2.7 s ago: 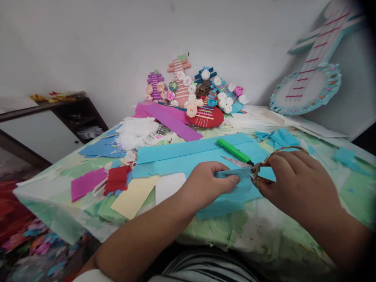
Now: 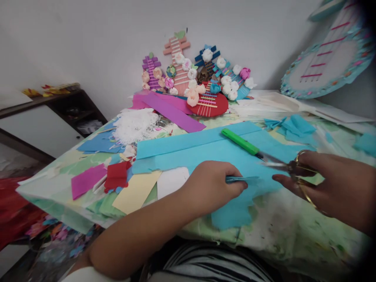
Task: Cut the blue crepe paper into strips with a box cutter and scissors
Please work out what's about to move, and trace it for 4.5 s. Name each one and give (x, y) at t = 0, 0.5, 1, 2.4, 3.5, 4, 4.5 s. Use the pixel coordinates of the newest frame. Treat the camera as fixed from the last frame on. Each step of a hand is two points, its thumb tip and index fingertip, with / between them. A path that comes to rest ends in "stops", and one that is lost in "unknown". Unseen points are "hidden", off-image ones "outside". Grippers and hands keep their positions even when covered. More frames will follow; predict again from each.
gold-handled scissors: (291, 167) (279, 158) (285, 137) (290, 135) (274, 159) (256, 153) (240, 147)
small blue crepe paper piece: (235, 199) (235, 195) (247, 181) (239, 180) (221, 174) (216, 181) (211, 164)
left hand: (245, 184)/(242, 186) (242, 181)/(242, 174) (243, 165)/(238, 154) (239, 162)/(232, 155) (215, 134)/(219, 145) (215, 141)/(219, 147) (208, 140)/(213, 143)
right hand: (275, 177)/(294, 176) (247, 177)/(258, 172) (246, 157)/(258, 155) (249, 164)/(264, 162) (261, 179)/(283, 173) unknown

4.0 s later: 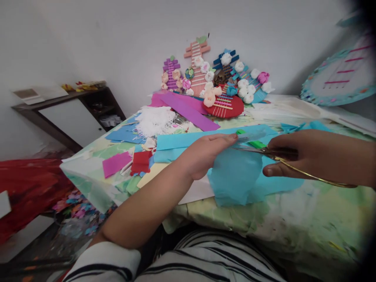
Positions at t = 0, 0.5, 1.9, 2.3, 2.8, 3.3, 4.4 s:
gold-handled scissors: (274, 150) (259, 144) (264, 151) (262, 151) (277, 147) (288, 158) (281, 161)
small blue crepe paper piece: (236, 170) (233, 155) (246, 175) (248, 175) (254, 159) (254, 159) (259, 181)
left hand: (239, 134)/(241, 142) (232, 133)/(236, 138) (243, 121)/(248, 127) (239, 124)/(244, 127) (247, 141)/(238, 137) (258, 149)/(261, 135) (258, 151)/(254, 161)

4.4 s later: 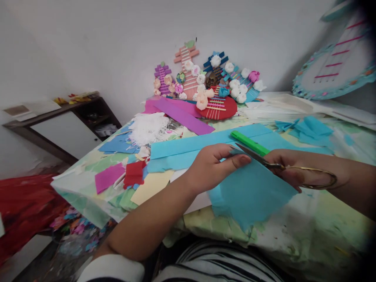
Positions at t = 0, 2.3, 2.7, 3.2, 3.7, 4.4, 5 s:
gold-handled scissors: (274, 166) (243, 130) (215, 127) (302, 102) (250, 134) (211, 157) (214, 155)
small blue crepe paper piece: (253, 190) (203, 147) (163, 153) (203, 136) (236, 121) stops
pale yellow card: (151, 187) (151, 187) (151, 187) (151, 187) (151, 187) (149, 186) (130, 164)
left hand: (249, 158)/(246, 168) (192, 137)/(191, 129) (147, 133)/(148, 133) unknown
right hand: (286, 176)/(290, 190) (228, 139)/(231, 144) (201, 127)/(204, 135) (282, 106)/(281, 121) unknown

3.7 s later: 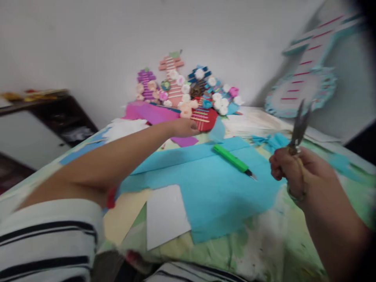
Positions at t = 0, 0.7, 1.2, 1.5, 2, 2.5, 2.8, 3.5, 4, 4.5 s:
gold-handled scissors: (220, 153) (187, 174) (189, 173) (206, 171) (197, 174) (198, 173) (198, 172) (195, 172) stops
pale yellow card: (126, 215) (128, 216) (103, 206) (201, 203) (202, 202) (204, 203) stops
left hand: (201, 131)/(198, 130) (119, 238)/(113, 209) (81, 219)/(89, 204) (184, 210)/(187, 191) (195, 253)/(188, 233) (192, 258)/(184, 251) (191, 259)/(182, 256) (189, 256)/(185, 248) (200, 252)/(189, 225) (198, 255)/(193, 249)

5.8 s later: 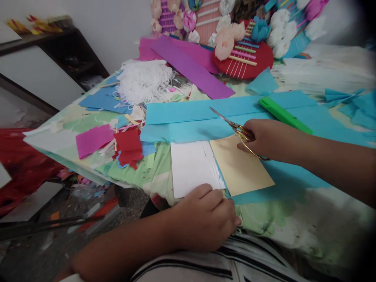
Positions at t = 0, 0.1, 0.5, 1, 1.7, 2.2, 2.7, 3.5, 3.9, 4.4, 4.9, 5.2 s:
gold-handled scissors: (237, 128) (239, 128) (241, 125) (238, 124) (238, 126) (234, 125) (232, 141) (325, 100) (354, 126) (344, 122) stops
pale yellow card: (241, 164) (241, 164) (240, 161) (236, 158) (237, 159) (236, 158) (235, 160) (238, 159) stops
green box cutter: (284, 115) (284, 115) (284, 115) (284, 115) (284, 115) (284, 115) (284, 115) (284, 115) (284, 115) (314, 89) (259, 82) (254, 83)
left hand: (240, 222)/(231, 212) (240, 221)/(230, 213) (238, 221)/(228, 211) (237, 221)/(225, 213) (236, 221)/(226, 211) (230, 216)/(226, 208) (232, 220)/(228, 207) (238, 188)/(229, 182) (240, 179)/(233, 168) (240, 181)/(234, 168) (240, 181)/(237, 164) (241, 181)/(238, 164)
right hand: (240, 145)/(248, 141) (240, 145)/(248, 141) (240, 142)/(247, 139) (237, 141)/(244, 137) (237, 140)/(244, 137) (237, 141)/(245, 139) (236, 152)/(238, 143) (311, 118)/(332, 123) (336, 129)/(360, 140) (304, 95)/(309, 105) (230, 94)/(219, 99) (220, 101)/(215, 103)

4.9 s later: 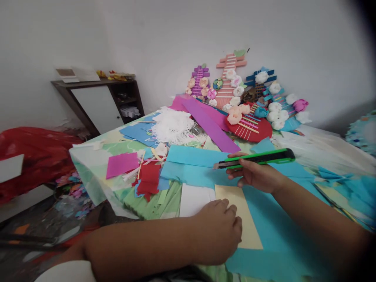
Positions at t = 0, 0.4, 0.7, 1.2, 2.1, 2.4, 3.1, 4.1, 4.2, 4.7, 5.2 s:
green box cutter: (257, 159) (254, 157) (257, 165) (257, 166) (257, 167) (257, 167) (259, 166) stops
left hand: (241, 242)/(239, 220) (242, 242)/(240, 221) (237, 240)/(239, 219) (234, 241)/(239, 219) (234, 238)/(238, 219) (234, 240)/(239, 219) (237, 234)/(235, 207) (235, 236)/(232, 208) stops
right hand: (237, 160)/(228, 159) (229, 162)/(225, 160) (226, 173)/(223, 168) (227, 177)/(222, 172) (227, 180)/(221, 175) (226, 181)/(220, 178) (228, 178)/(222, 175) (229, 181)/(223, 178) (229, 179)/(224, 177) (231, 178)/(226, 175) (232, 178)/(227, 175)

